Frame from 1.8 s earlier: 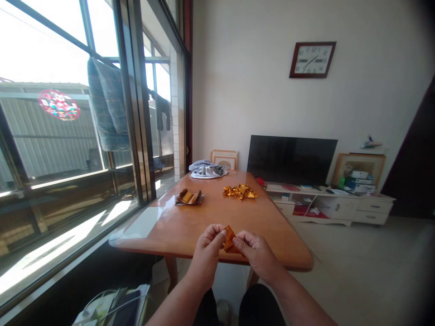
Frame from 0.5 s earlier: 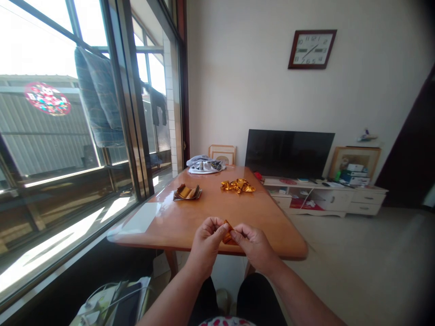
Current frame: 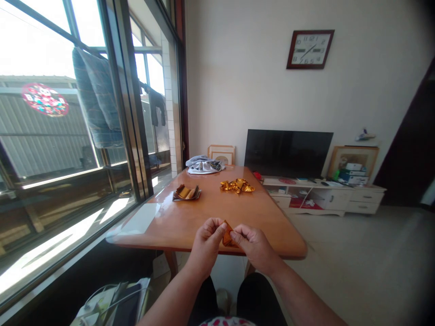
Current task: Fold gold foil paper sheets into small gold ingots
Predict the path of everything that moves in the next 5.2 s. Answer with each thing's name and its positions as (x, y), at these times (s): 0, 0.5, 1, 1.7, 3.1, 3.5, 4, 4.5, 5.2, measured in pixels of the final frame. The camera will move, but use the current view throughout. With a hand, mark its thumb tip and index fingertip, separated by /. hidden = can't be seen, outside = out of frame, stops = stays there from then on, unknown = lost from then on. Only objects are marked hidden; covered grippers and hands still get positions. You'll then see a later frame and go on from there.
folded gold foil paper: (228, 235) (228, 237) (228, 241) (230, 242) (234, 234) (239, 236) (241, 238) (239, 234) (237, 223)
left hand: (227, 224)/(226, 230) (228, 225)/(228, 231) (226, 225)/(226, 237) (230, 227)/(231, 236) (231, 231)/(234, 226) (238, 235)/(241, 231) (242, 236)/(241, 239) (238, 229)/(239, 236) (239, 227)/(239, 224)
right hand: (233, 233)/(232, 242) (234, 235)/(234, 244) (232, 238)/(238, 248) (234, 237)/(239, 247) (239, 239)/(238, 241) (245, 237)/(244, 241) (246, 234)/(245, 239) (249, 227)/(246, 228) (242, 227)/(239, 226)

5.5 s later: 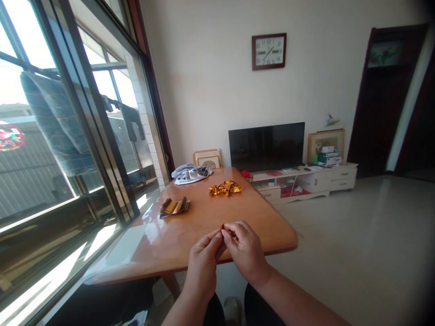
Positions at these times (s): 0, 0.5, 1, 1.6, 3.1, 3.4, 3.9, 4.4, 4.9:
folded gold foil paper: (223, 230) (221, 230) (222, 230) (225, 231) (231, 239) (232, 237) (231, 238) (225, 236) (222, 235)
left hand: (223, 236)/(225, 231) (223, 234)/(224, 228) (223, 234)/(225, 228) (227, 237)/(229, 232) (213, 235)/(222, 240) (219, 244)/(220, 241) (221, 245)/(219, 243) (219, 242)/(215, 240) (215, 240)/(210, 239)
right hand: (229, 232)/(224, 230) (227, 231)/(224, 234) (226, 232)/(225, 233) (227, 229)/(228, 231) (242, 221)/(241, 228) (243, 220)/(242, 227) (242, 222)/(240, 227) (241, 230)/(237, 232) (239, 235)/(234, 235)

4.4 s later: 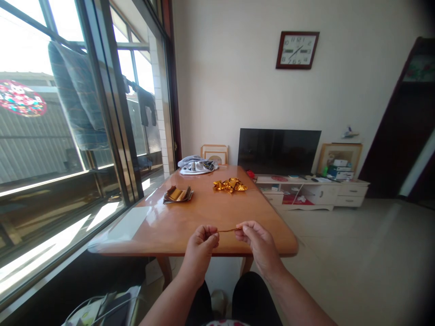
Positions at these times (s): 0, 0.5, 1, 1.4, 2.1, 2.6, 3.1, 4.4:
left hand: (222, 235)/(218, 232) (218, 232)/(213, 230) (218, 233)/(211, 228) (214, 234)/(209, 229) (210, 231)/(206, 230) (213, 233)/(206, 225) (214, 233)/(209, 228) (219, 238)/(217, 230)
right hand: (245, 226)/(240, 228) (243, 231)/(237, 231) (242, 233)/(236, 232) (239, 237)/(234, 234) (233, 239)/(235, 227) (229, 239)/(227, 227) (229, 237)/(227, 229) (234, 236)/(231, 228)

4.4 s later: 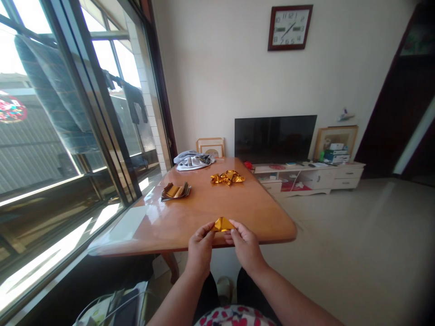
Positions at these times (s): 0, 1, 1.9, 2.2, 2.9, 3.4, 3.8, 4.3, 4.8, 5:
left hand: (217, 231)/(215, 223) (216, 231)/(215, 223) (216, 232)/(218, 224) (217, 233)/(217, 224) (216, 235)/(219, 227) (215, 233)/(219, 224) (213, 221)/(220, 221) (222, 228)/(221, 221) stops
right hand: (232, 228)/(229, 220) (232, 229)/(229, 226) (229, 232)/(225, 229) (231, 227)/(230, 227) (235, 228)/(231, 223) (233, 226)/(232, 221) (240, 222)/(240, 220) (237, 226)/(240, 224) stops

